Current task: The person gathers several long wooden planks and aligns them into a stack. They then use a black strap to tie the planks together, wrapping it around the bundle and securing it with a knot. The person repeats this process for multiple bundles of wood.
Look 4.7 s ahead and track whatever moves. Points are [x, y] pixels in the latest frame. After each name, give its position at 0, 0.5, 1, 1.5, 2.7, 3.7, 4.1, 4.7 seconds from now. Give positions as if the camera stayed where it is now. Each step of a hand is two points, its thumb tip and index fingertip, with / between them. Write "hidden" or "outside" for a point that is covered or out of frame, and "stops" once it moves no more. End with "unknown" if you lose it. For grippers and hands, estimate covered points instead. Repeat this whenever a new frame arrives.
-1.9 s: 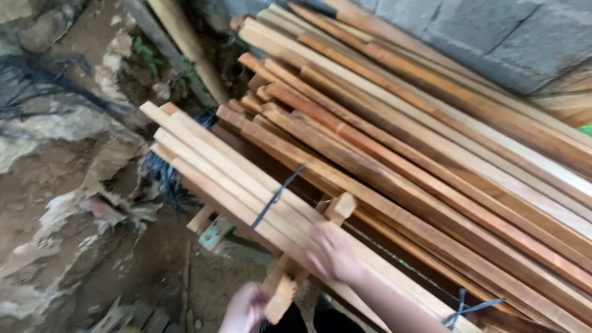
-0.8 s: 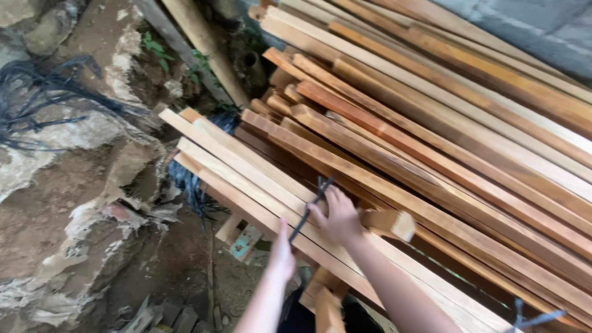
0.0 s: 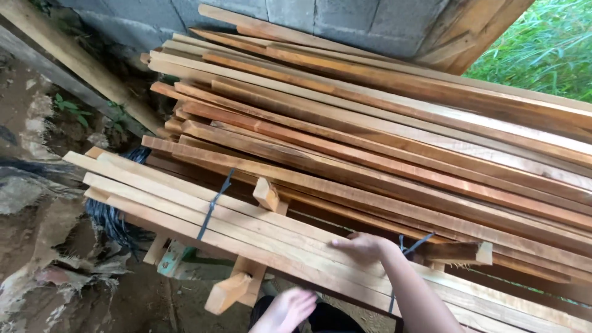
bundle of wooden planks tied with black straps: [324, 261] [322, 260] [322, 285] [322, 299] [333, 298] [350, 316] [329, 295] [326, 289]
left hand: [300, 289]/[307, 286] [309, 288]/[312, 286] [310, 296]/[312, 283] [338, 287]/[337, 273] [443, 309]/[413, 298] [352, 325]/[365, 286] [340, 314]/[356, 283] [340, 314]/[355, 284]
right hand: [331, 245]/[350, 238] [328, 253]/[349, 239] [320, 310]/[346, 279] [325, 311]/[350, 285] [432, 330]/[416, 318] [396, 311]/[399, 306] [350, 267]/[355, 281] [351, 268]/[346, 267]

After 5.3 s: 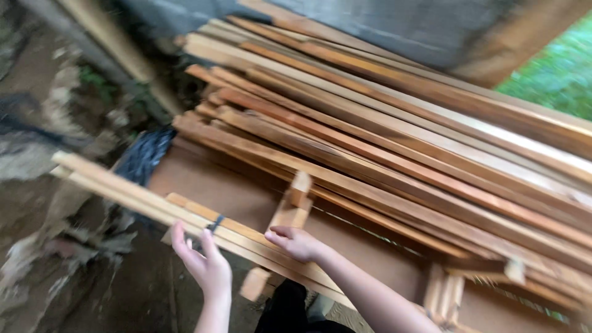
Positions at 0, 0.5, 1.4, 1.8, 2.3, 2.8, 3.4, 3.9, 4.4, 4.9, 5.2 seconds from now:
bundle of wooden planks tied with black straps: [324, 280] [295, 269] [311, 279] [318, 282] [334, 291] [333, 272] [332, 264] [341, 271] [346, 283] [350, 280] [354, 279]
left hand: [212, 229]/[187, 216] [194, 225]/[213, 221] [189, 262]/[201, 256] [302, 287]/[304, 293] [315, 271]/[323, 282] [322, 262]/[318, 271] [308, 267]/[314, 263] [370, 298]/[365, 302] [425, 312]/[403, 283] [419, 309]/[404, 278] [388, 329]/[398, 274]
right hand: [268, 235]/[272, 228] [213, 209]/[215, 223] [274, 226]/[274, 229] [338, 256]/[346, 270] [337, 268]/[337, 285] [341, 249]/[352, 265] [335, 253]/[354, 242] [385, 288]/[377, 286] [418, 322]/[389, 320] [424, 322]/[402, 310] [394, 324]/outside

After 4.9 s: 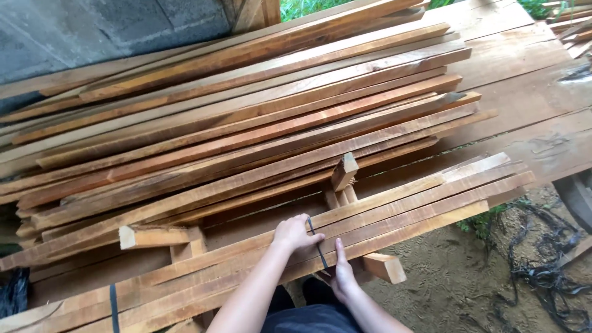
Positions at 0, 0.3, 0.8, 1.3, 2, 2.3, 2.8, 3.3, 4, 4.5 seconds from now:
bundle of wooden planks tied with black straps: [264, 264] [258, 264] [256, 266] [248, 266] [216, 277] [201, 292] [177, 295] [169, 299] [215, 276] [256, 272]
left hand: [325, 239]/[306, 223] [308, 277]/[289, 229] [275, 280]/[280, 257] [275, 278]/[279, 255] outside/[95, 326] outside outside outside [168, 308]/[170, 308] [254, 236]/[241, 250]
right hand: [340, 242]/[329, 244] [317, 266]/[324, 283] [245, 240]/[278, 240] [239, 240]/[262, 238] [121, 301]/[130, 278] [92, 311]/[129, 292] [89, 315]/[127, 300] [78, 315]/[121, 305] [273, 230]/[285, 223] [274, 235]/[300, 230]

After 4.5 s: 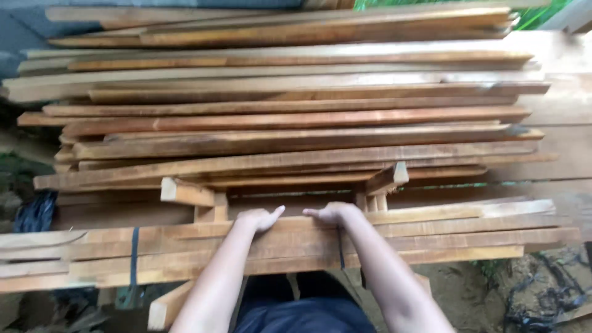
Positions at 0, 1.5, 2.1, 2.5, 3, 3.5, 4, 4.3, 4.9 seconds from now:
bundle of wooden planks tied with black straps: [282, 245] [284, 269] [287, 271] [290, 264] [291, 267] [295, 274] [271, 266] [255, 265] [232, 267]
left hand: [285, 210]/[266, 220] [276, 276]/[275, 248] [285, 280]/[274, 246] [326, 234]/[310, 238] [386, 237]/[364, 237] [376, 242]/[367, 229] [268, 284]/[266, 244] [267, 266]/[268, 243] [136, 302]/[142, 277]
right hand: [304, 214]/[328, 216] [328, 281]/[337, 243] [327, 282]/[337, 245] [358, 290]/[357, 289] [386, 250]/[371, 245] [366, 266]/[352, 267] [260, 232]/[270, 226] [255, 233]/[265, 242] [193, 248]/[208, 243]

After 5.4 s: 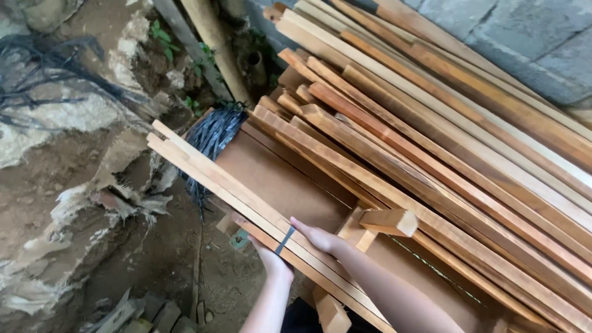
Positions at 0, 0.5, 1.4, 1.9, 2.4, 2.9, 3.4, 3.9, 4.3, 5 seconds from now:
bundle of wooden planks tied with black straps: [365, 305] [369, 308] [391, 329] [405, 326] [407, 308] [417, 317] [405, 322] [408, 323] outside [420, 331]
left hand: [247, 238]/[264, 224] [248, 236]/[265, 226] [380, 314]/[369, 314] [388, 309]/[370, 310] [375, 297]/[373, 291] [388, 330]/outside outside/[474, 323] outside/[460, 330] outside outside/[416, 332]
right hand: [292, 219]/[291, 236] [291, 220]/[289, 232] [390, 303]/[388, 316] [404, 296]/[397, 311] [412, 306]/[426, 295] [433, 299]/[438, 290] outside outside outside [461, 321]/[468, 314]

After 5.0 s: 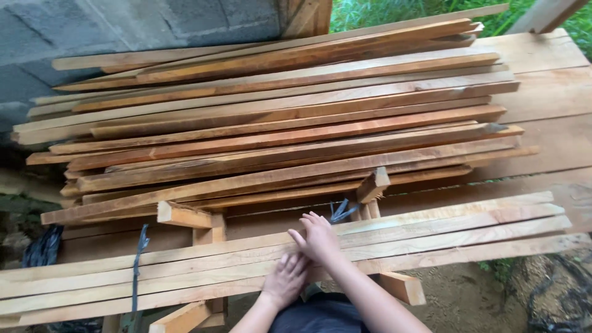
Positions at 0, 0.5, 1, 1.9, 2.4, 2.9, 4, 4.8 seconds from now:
bundle of wooden planks tied with black straps: [278, 264] [274, 259] [268, 256] [213, 268] [215, 268] [232, 266] [270, 254] [272, 250]
left hand: [301, 282]/[305, 262] [304, 278]/[313, 261] [305, 279]/[305, 252] [125, 292]/[133, 302] [126, 290]/[132, 303] [129, 310]/[148, 303] [224, 275]/[230, 281] [228, 272]/[237, 271]
right hand: [292, 231]/[301, 220] [268, 228]/[287, 236] [268, 230]/[284, 223] [121, 278]/[150, 266] [127, 276]/[155, 265] [164, 273]/[163, 258] [318, 245]/[331, 232] [320, 238]/[324, 224]

